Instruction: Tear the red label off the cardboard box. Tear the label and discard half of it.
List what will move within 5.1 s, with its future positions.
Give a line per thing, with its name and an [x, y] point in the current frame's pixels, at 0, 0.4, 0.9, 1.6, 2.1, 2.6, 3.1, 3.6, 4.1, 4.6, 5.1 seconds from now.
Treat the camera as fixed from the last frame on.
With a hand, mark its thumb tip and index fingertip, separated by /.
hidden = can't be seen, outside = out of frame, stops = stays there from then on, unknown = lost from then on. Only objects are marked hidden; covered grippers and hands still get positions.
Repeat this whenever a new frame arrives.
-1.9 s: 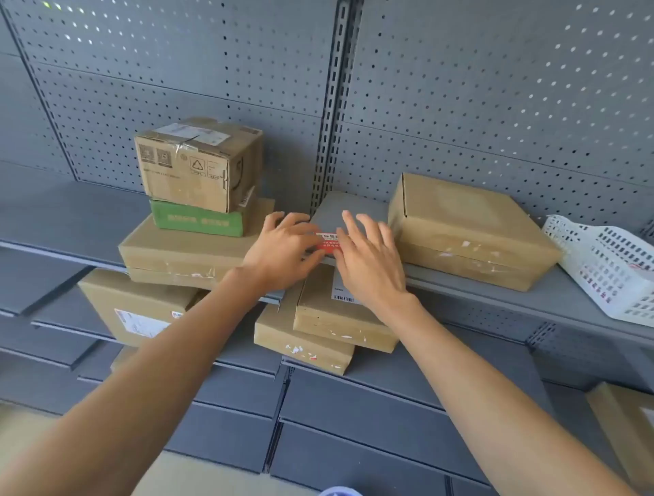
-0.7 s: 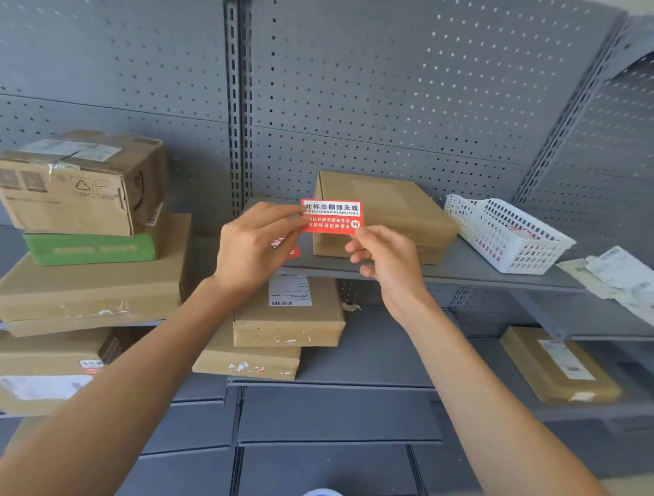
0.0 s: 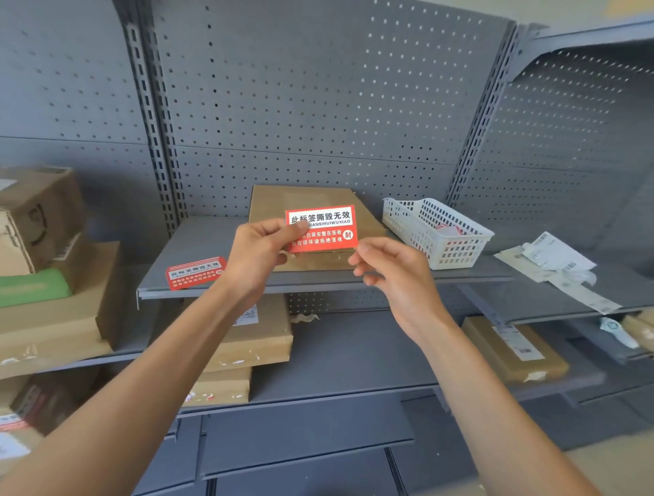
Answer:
red and white seal label: [321, 229] [333, 231] [363, 240] [361, 259] [352, 231] [317, 202] [299, 216] [305, 239] [296, 264] [303, 243] [303, 246]
red-edged white backing paper: hidden hidden hidden hidden [363, 231] [364, 219] [371, 231] [392, 231] [432, 209] [479, 213] [447, 231]
left hand: [306, 224]/[308, 238] [318, 227]/[306, 219] [365, 243]/[366, 245] [363, 239]/[369, 250] [335, 229]/[345, 238] [281, 206]/[293, 214] [259, 206]/[273, 219] [273, 227]/[278, 241] [278, 243]/[283, 253] [278, 220]/[284, 234] [279, 226]/[287, 236]
right hand: [361, 249]/[353, 251] [369, 246]/[358, 253] [375, 239]/[363, 250] [375, 239]/[366, 249] [379, 247]/[378, 252] [394, 243]/[390, 247] [410, 238]/[406, 240] [432, 232]/[424, 233] [462, 220]/[453, 219] [496, 212]/[487, 216] [484, 222]/[488, 222]

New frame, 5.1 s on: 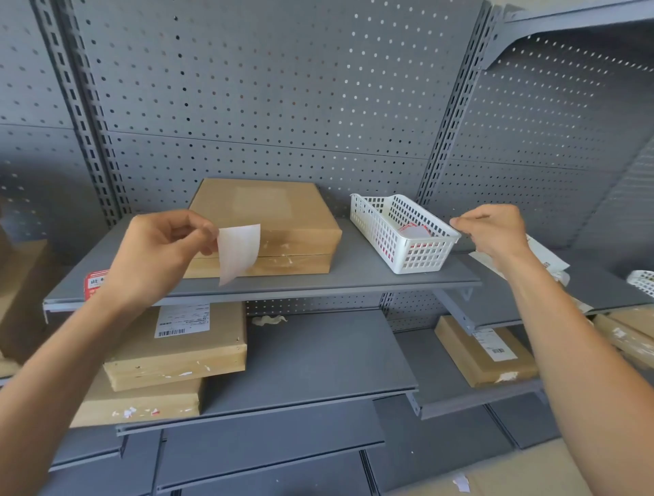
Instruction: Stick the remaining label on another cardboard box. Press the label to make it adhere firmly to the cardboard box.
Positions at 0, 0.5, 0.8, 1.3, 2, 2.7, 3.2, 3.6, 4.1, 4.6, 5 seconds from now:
red and white seal label: [238, 252] [270, 235] [262, 234] [244, 246] [260, 275] [258, 258] [257, 257] [256, 257] [255, 256] [258, 250] [266, 208]
flat brown cardboard box: [265, 223] [265, 223] [265, 223] [265, 223] [265, 223] [265, 223] [265, 223] [265, 223] [265, 223] [252, 220] [267, 205]
left hand: [209, 228]/[218, 240] [248, 227]/[246, 239] [257, 233]/[247, 258] [235, 251]/[222, 240] [224, 269]/[226, 273] [226, 247]/[228, 256] [226, 245]/[228, 257] [228, 244]/[221, 258] [193, 244]/[169, 221] [230, 232]/[203, 199] [235, 176]/[203, 157]
right hand: [450, 223]/[455, 223] [311, 233]/[316, 259] [274, 228]/[273, 256] [283, 256]/[278, 266] [292, 283]/[286, 290] [288, 264]/[284, 272] [285, 261]/[283, 272] [283, 259]/[284, 273] [307, 250]/[328, 239] [287, 225]/[322, 206] [277, 180]/[325, 166]

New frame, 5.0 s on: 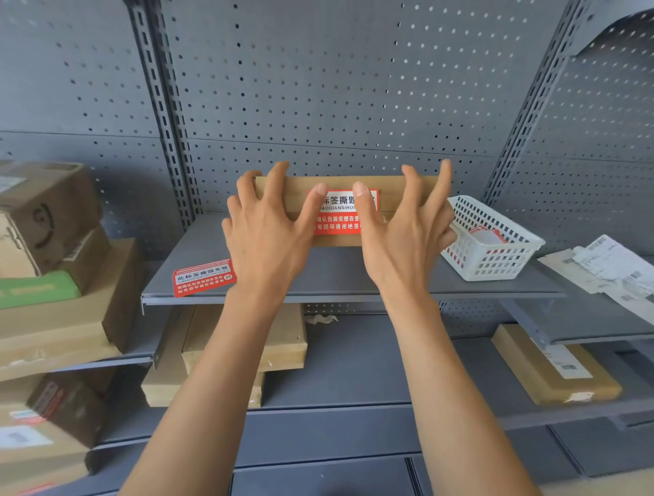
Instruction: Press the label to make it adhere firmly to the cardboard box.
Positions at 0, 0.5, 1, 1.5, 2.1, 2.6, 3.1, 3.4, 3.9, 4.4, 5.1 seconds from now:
red and white seal label: [342, 213] [345, 223] [346, 225] [348, 225] [337, 220] [336, 222] [335, 226] [338, 242] [335, 249] [338, 237] [340, 229]
flat brown cardboard box: [345, 210] [346, 218] [347, 221] [350, 222] [338, 219] [339, 221] [338, 225] [342, 239] [338, 245] [340, 235] [341, 228]
left hand: [319, 182]/[284, 164] [324, 191]/[289, 174] [302, 191]/[284, 168] [329, 211]/[282, 159] [321, 231]/[262, 153] [331, 241]/[261, 155] [299, 233]/[264, 164] [311, 215]/[279, 194] [297, 213]/[278, 204] [328, 224]/[279, 190] [326, 226]/[270, 163]
right hand: [360, 186]/[403, 170] [360, 193]/[403, 188] [395, 195]/[408, 188] [388, 201]/[410, 179] [362, 223]/[402, 169] [340, 237]/[395, 172] [387, 239]/[393, 189] [369, 210]/[390, 202] [381, 218]/[391, 212] [350, 219]/[393, 197] [345, 223]/[396, 184]

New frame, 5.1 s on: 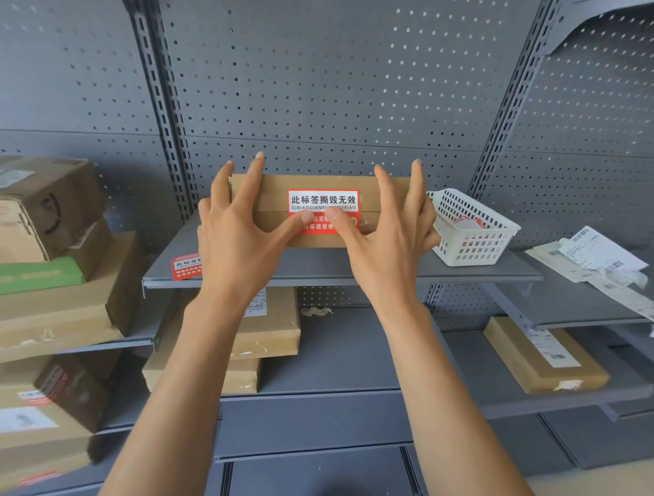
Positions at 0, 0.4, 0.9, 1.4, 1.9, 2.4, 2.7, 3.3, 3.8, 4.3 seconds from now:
red and white seal label: [324, 212] [317, 204] [324, 202] [316, 198] [319, 214] [316, 226] [315, 223] [314, 220] [317, 219] [313, 232]
flat brown cardboard box: [324, 210] [319, 202] [325, 201] [319, 197] [322, 211] [318, 218] [317, 216] [316, 215] [319, 215] [314, 219]
left hand: [309, 207]/[259, 151] [278, 201]/[256, 154] [321, 215]/[265, 149] [292, 208]/[256, 150] [288, 186]/[253, 168] [279, 202]/[264, 186] [286, 202]/[262, 173] [297, 246]/[253, 163] [303, 231]/[253, 161] [282, 243]/[257, 179]
right hand: [327, 205]/[375, 170] [358, 194]/[372, 162] [321, 210]/[373, 157] [358, 201]/[377, 159] [345, 186]/[367, 172] [359, 204]/[356, 191] [342, 202]/[355, 188] [341, 237]/[358, 182] [328, 229]/[358, 179] [357, 244]/[363, 198]

